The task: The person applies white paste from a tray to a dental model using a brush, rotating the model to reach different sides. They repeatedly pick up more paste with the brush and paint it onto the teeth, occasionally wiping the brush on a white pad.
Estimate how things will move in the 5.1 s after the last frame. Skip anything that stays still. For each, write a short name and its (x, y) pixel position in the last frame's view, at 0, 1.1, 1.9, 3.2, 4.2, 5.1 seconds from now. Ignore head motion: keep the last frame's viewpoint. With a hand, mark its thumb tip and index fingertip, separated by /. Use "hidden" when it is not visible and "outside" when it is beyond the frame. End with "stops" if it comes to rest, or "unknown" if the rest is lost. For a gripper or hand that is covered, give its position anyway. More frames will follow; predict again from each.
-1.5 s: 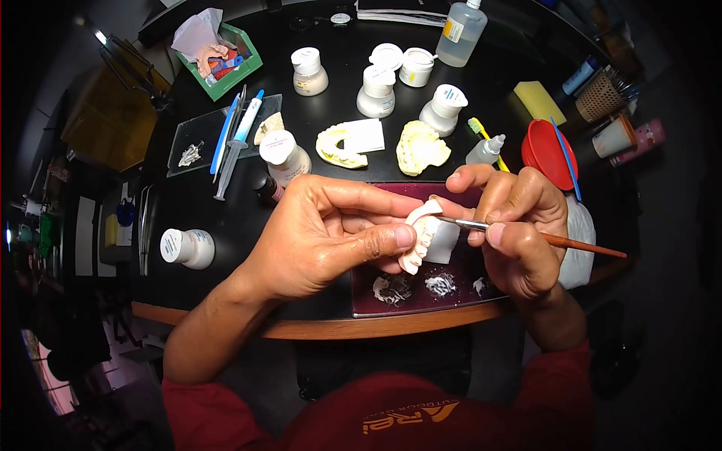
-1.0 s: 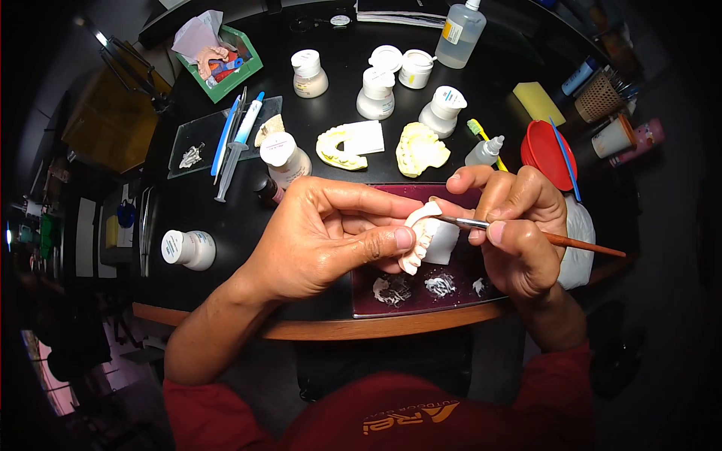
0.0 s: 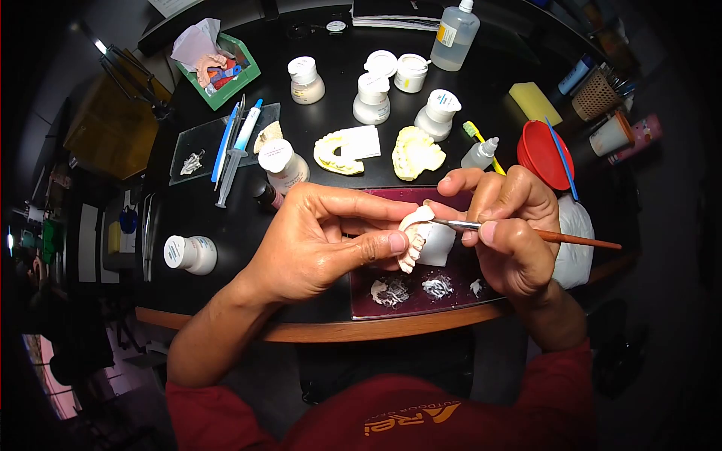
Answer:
pale dental arch model: (415, 236) (414, 240) (405, 227) (400, 226) (416, 237) (413, 247)
fine brush with orange-brown handle: (530, 233) (522, 245) (524, 335) (525, 336) (533, 303) (496, 295)
left hand: (403, 242)/(415, 213) (399, 240)/(412, 214) (394, 228)/(391, 188) (396, 228)/(387, 186) (404, 237)/(419, 210) (400, 247)/(418, 220)
right hand: (488, 223)/(496, 222) (485, 234)/(496, 229) (501, 312)/(509, 315) (498, 305)/(508, 316) (503, 294)/(514, 277) (459, 271)/(470, 273)

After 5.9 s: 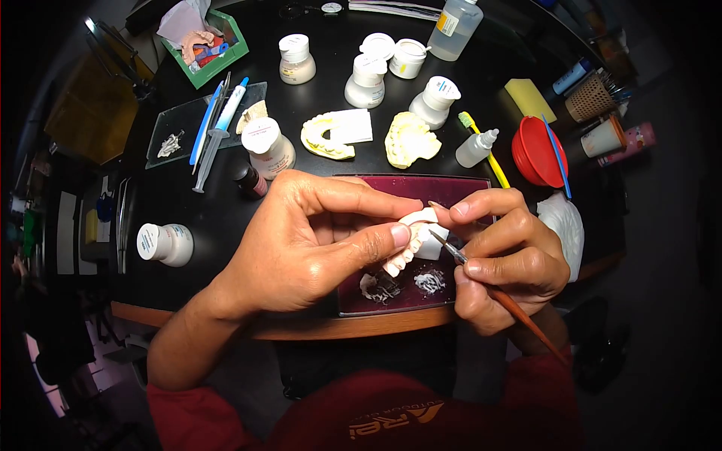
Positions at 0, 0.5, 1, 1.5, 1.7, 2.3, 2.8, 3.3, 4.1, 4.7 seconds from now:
fine brush with orange-brown handle: (500, 295) (501, 295) (500, 295) (499, 301) (499, 301) (500, 304) (500, 297) (500, 298) (502, 296) (521, 263)
right hand: (458, 269)/(473, 272) (457, 267)/(475, 271) (458, 268)/(475, 272) (456, 271)/(471, 275) (455, 271)/(470, 274) (456, 273)/(471, 278) (457, 271)/(474, 272) (456, 270)/(472, 273) (463, 269)/(477, 271) (478, 247)/(491, 242)

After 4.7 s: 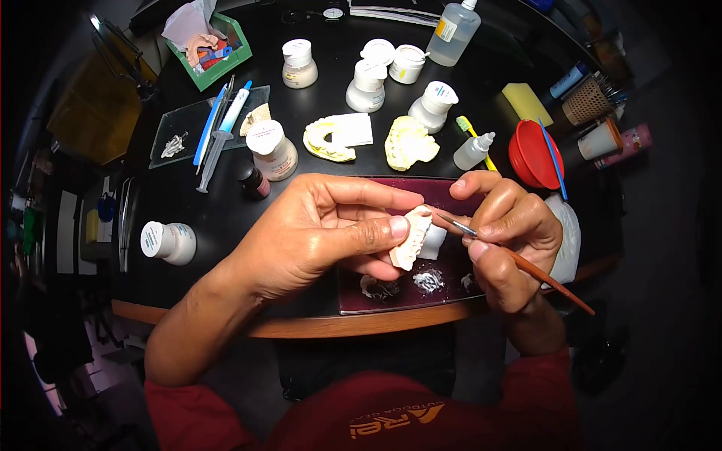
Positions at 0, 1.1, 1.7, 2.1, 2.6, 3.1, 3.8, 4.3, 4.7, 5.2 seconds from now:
fine brush with orange-brown handle: (516, 259) (504, 288) (507, 290) (505, 295) (503, 298) (498, 302) (505, 298) (507, 294) (507, 296) (509, 288)
left hand: (402, 225)/(416, 202) (403, 244)/(423, 208) (404, 249)/(423, 211) (406, 260)/(424, 218) (403, 251)/(422, 212) (403, 248)/(422, 209) (403, 258)/(422, 217) (403, 255)/(420, 215) (402, 241)/(419, 207) (405, 242)/(424, 209)
right hand: (474, 244)/(486, 239) (463, 266)/(476, 266) (463, 270)/(479, 270) (463, 272)/(478, 275) (460, 273)/(471, 278) (454, 278)/(465, 280) (461, 279)/(474, 278) (465, 272)/(481, 275) (466, 269)/(480, 272) (466, 266)/(481, 265)

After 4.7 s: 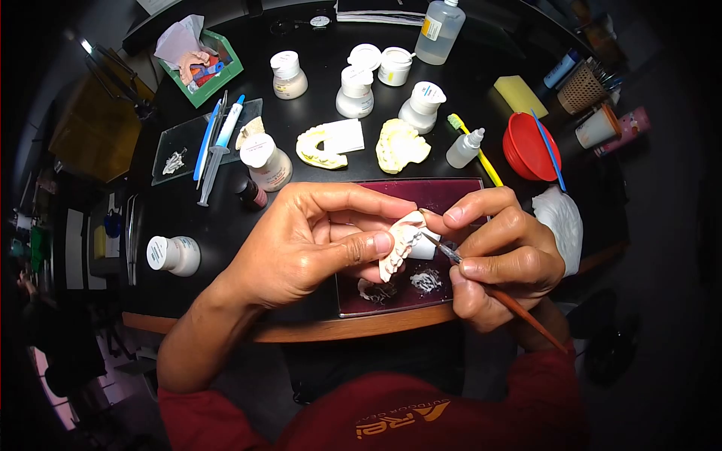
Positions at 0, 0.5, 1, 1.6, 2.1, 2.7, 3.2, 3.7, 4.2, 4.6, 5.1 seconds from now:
pale dental arch model: (400, 242) (401, 242) (402, 241) (401, 242) (400, 240) (400, 241) (403, 242) (401, 237) (398, 222) (399, 222) (391, 215)
fine brush with orange-brown handle: (496, 293) (499, 285) (499, 288) (500, 288) (500, 284) (499, 284) (505, 279) (509, 268) (577, 163) (612, 253) (603, 292)
left hand: (389, 243)/(407, 209) (392, 245)/(411, 210) (392, 247)/(409, 214) (393, 248)/(409, 212) (389, 237)/(408, 209) (390, 236)/(403, 206) (392, 240)/(403, 206) (390, 240)/(399, 207) (388, 229)/(396, 193) (385, 228)/(393, 192) (377, 205)/(390, 191)
right hand: (455, 268)/(466, 271) (456, 265)/(468, 263) (457, 264)/(466, 267) (459, 267)/(469, 267) (458, 257)/(468, 259) (457, 257)/(466, 260) (461, 260)/(471, 255) (475, 239)/(486, 233) (547, 157)/(549, 161) (593, 234)/(599, 231) (590, 265)/(592, 261)

